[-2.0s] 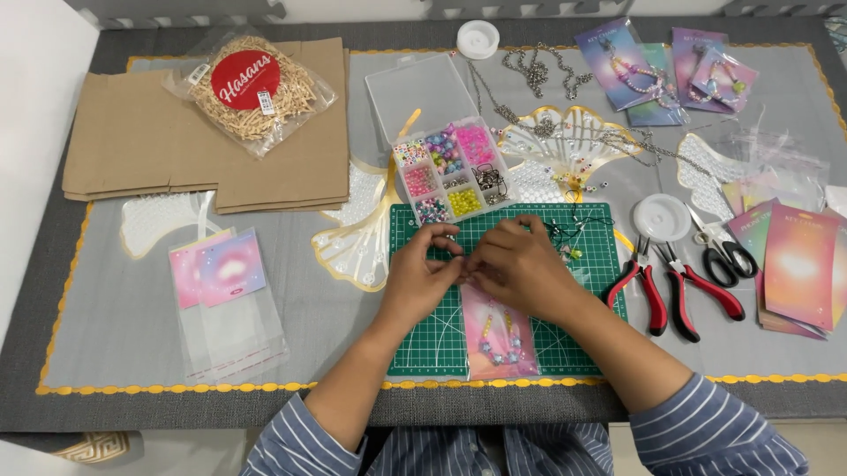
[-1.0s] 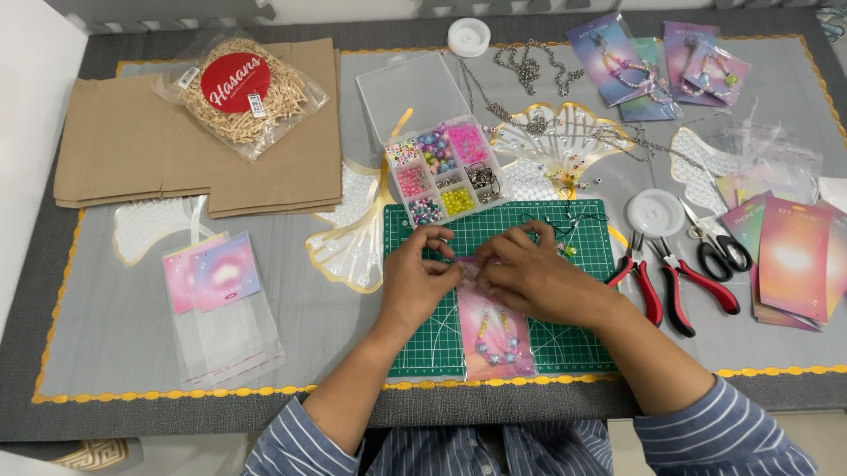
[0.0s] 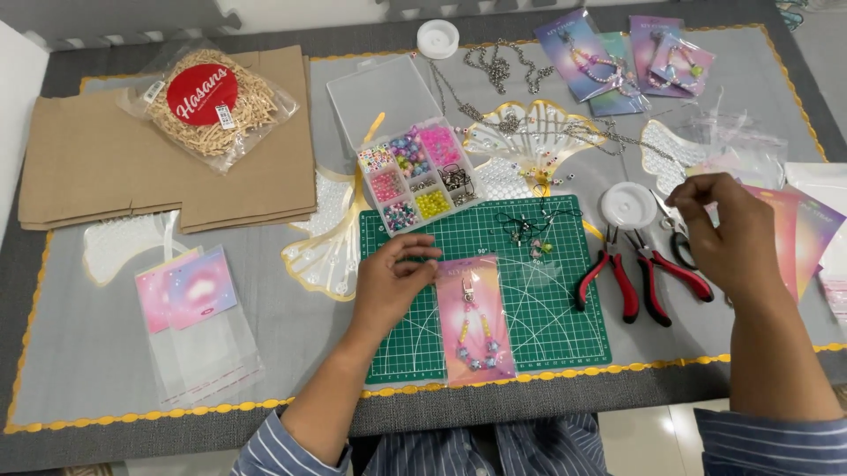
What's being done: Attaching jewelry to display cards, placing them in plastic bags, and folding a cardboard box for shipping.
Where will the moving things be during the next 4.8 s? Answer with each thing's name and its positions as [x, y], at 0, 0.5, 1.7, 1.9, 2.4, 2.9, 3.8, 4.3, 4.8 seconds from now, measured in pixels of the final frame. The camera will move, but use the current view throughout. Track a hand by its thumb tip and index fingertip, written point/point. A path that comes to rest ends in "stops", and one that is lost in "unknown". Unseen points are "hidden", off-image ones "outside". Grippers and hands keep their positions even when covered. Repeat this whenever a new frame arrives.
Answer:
thin clear adhesive backing strip: [658, 209] [648, 159] hidden hidden hidden hidden hidden hidden hidden
left hand: [437, 266]/[433, 240] [429, 263]/[437, 244] [442, 271]/[443, 250] [442, 268]/[443, 252] [441, 258]/[443, 255] [433, 253]/[433, 241] [439, 266]/[444, 251] [441, 267]/[436, 258] [442, 270]/[439, 268]
right hand: [690, 204]/[680, 201] [657, 165]/[656, 158] [699, 160]/[695, 156] [642, 177]/[641, 137] [610, 175]/[602, 150] [499, 261]/[509, 237] [495, 259]/[489, 244] [499, 259]/[492, 246] [499, 257]/[496, 253]

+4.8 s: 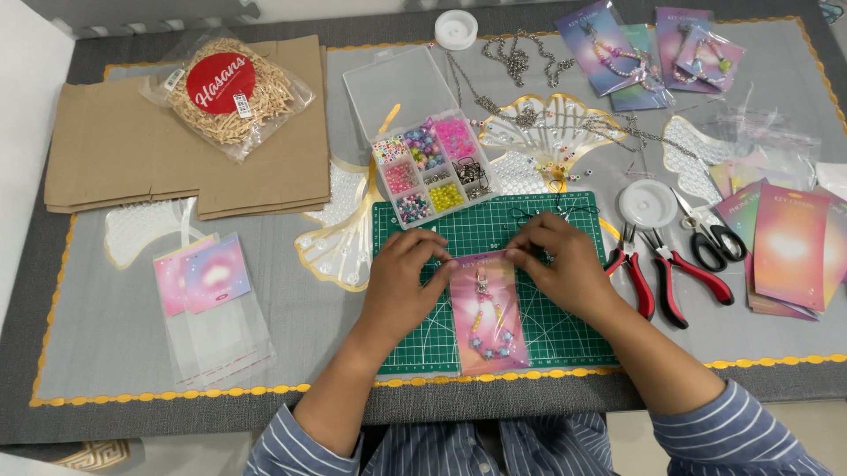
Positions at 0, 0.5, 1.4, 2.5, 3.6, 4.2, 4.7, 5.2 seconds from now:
pink keychain card in clear bag: [488, 313] [483, 306] [485, 304] [482, 306] [465, 290] stops
left hand: [452, 262]/[449, 260] [447, 257]/[446, 230] [476, 359]/[477, 357] [461, 371]/[478, 345] [443, 289]/[430, 245] [459, 319]/[463, 292] [437, 310]/[434, 269] [429, 298]/[427, 260]
right hand: [510, 251]/[508, 247] [505, 257]/[502, 230] [535, 345]/[529, 339] [515, 381]/[510, 343] [505, 269]/[495, 245] [487, 300]/[481, 298] [488, 296]/[479, 296] [495, 285]/[487, 282]

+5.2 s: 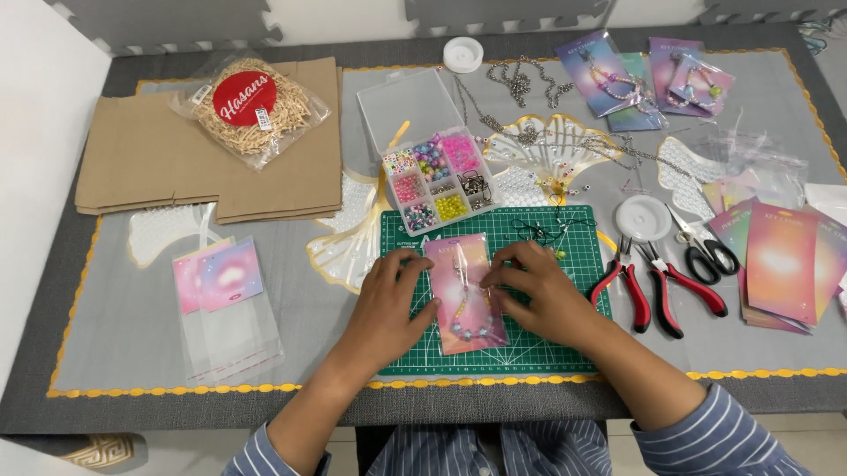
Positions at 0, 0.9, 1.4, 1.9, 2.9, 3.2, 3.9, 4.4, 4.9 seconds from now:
pink keychain card in clear bag: [464, 294] [465, 293] [465, 294] [463, 291] [599, 169] [620, 93] [589, 85] [588, 83] [582, 78]
blue keychain card in clear bag: [597, 74] [597, 74] [597, 74] [597, 74] [597, 74] [597, 74] hidden hidden [617, 74]
left hand: [433, 302]/[432, 266] [446, 333]/[440, 288] [442, 331]/[442, 291] [434, 309]/[429, 266] [576, 176]/[574, 138] [600, 99]/[597, 58] [557, 101]/[559, 83] [566, 111]/[565, 101] [580, 115]/[583, 88]
right hand: [496, 291]/[488, 288] [496, 314]/[492, 286] [494, 319]/[494, 295] [495, 302]/[493, 286] [646, 193]/[645, 170] [661, 112]/[655, 96] [623, 94]/[616, 77] [622, 98]/[612, 83] [625, 105]/[629, 97]

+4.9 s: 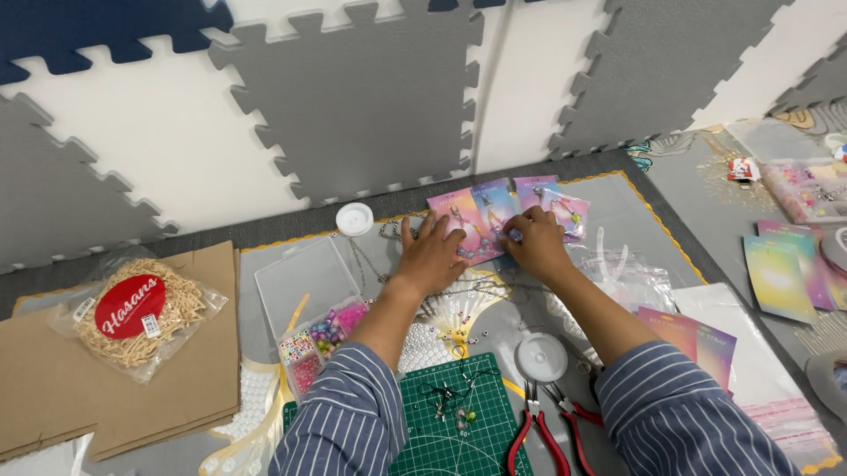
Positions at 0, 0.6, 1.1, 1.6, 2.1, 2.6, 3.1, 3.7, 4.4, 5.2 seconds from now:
pink keychain card in clear bag: [462, 225] [445, 217] [447, 216] [442, 216] [447, 225] stops
purple keychain card in clear bag: [532, 193] [532, 193] [532, 193] [532, 193] [537, 205] [541, 208] [542, 217] stops
bag of shredded paper with red label: [138, 313] [138, 313] [138, 313] [138, 313] [138, 313] [138, 313] [138, 313] [138, 313] [138, 313] [109, 310]
left hand: [463, 264]/[462, 237] [470, 265]/[482, 247] [474, 265]/[484, 244] [473, 266]/[484, 240] [532, 271]/[539, 247] [545, 276]/[546, 248] [453, 318]/[457, 272] [341, 457]/[351, 435] outside/[299, 462] [95, 374]/[96, 367]
right hand: [506, 240]/[508, 232] [521, 243]/[532, 231] [522, 249]/[532, 227] [523, 232]/[528, 216] [556, 236]/[593, 200] [599, 231]/[591, 209] [579, 255]/[571, 230] [502, 407]/[497, 380] outside [258, 467]/[254, 448]

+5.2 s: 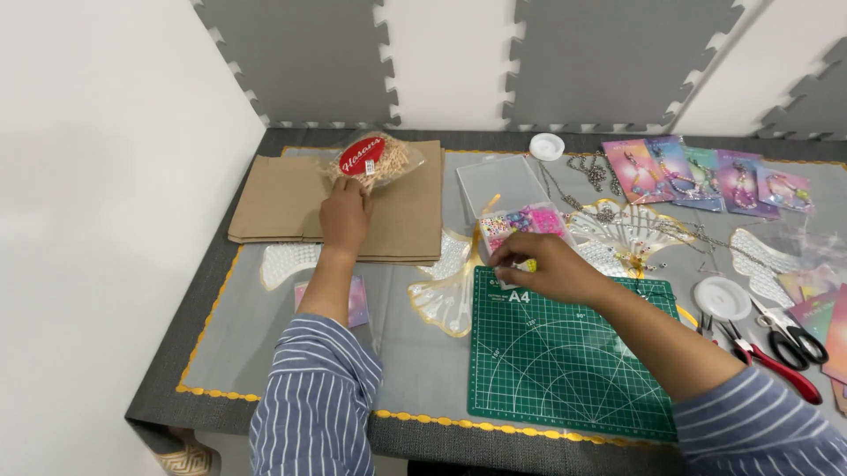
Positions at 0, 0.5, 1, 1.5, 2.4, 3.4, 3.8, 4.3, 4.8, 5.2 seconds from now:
bag of shredded paper with red label: [369, 160] [414, 205] [374, 219] [232, 331] stops
flat brown cardboard box blank: [340, 201] [340, 201] [340, 201] [340, 201] [341, 199] [337, 190] [329, 198] [416, 241] [381, 312] [445, 328]
clear compartment box of beads: [525, 233] [525, 233] [525, 233] [525, 233] [525, 233] [525, 233] [525, 233] [532, 238] [540, 244] [520, 216]
left hand: [362, 198]/[360, 194] [438, 259]/[428, 248] [363, 260]/[335, 248] [197, 364]/[169, 358] [357, 253]/[340, 242] [365, 252]/[335, 231] [269, 214]/[295, 214] [408, 288]/[391, 267] [370, 360]/[375, 354] [435, 372]/[437, 367]
right hand: [498, 277]/[493, 266] [457, 214]/[466, 189] [415, 247]/[413, 208] [464, 259]/[456, 254] [425, 239]/[440, 221] [405, 199]/[408, 190] [417, 194]/[409, 172] [608, 307]/[585, 270] [559, 277]/[568, 272] [568, 256]/[564, 253]

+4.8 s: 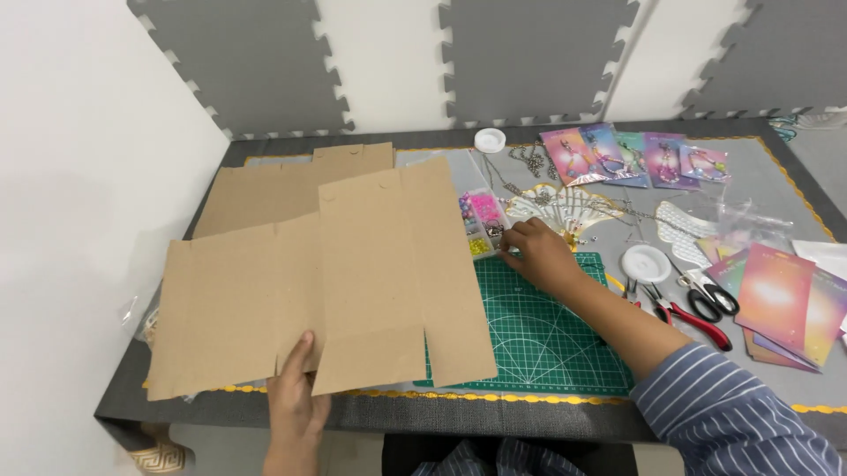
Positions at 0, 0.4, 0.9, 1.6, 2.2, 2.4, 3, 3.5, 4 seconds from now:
flat brown cardboard box blank: [322, 291] [388, 305] [415, 311] [411, 308] [411, 306] [410, 306] [402, 304] [401, 308] [406, 311]
clear compartment box of beads: [476, 225] [458, 201] stops
left hand: [312, 335]/[321, 333] [381, 347]/[387, 344] [395, 387]/[394, 420] [478, 373]/[478, 362] [473, 355]/[476, 355] [476, 349]/[476, 350] [473, 346]/[475, 340] [476, 337]/[481, 334] [486, 335]/[487, 338]
right hand: [500, 255]/[508, 250] [510, 237]/[506, 234] [551, 367]/[537, 346] [534, 359]/[528, 351] [536, 338]/[533, 306] [514, 334]/[508, 325] [494, 346]/[488, 344] [493, 350]/[493, 353] [496, 351]/[498, 357]

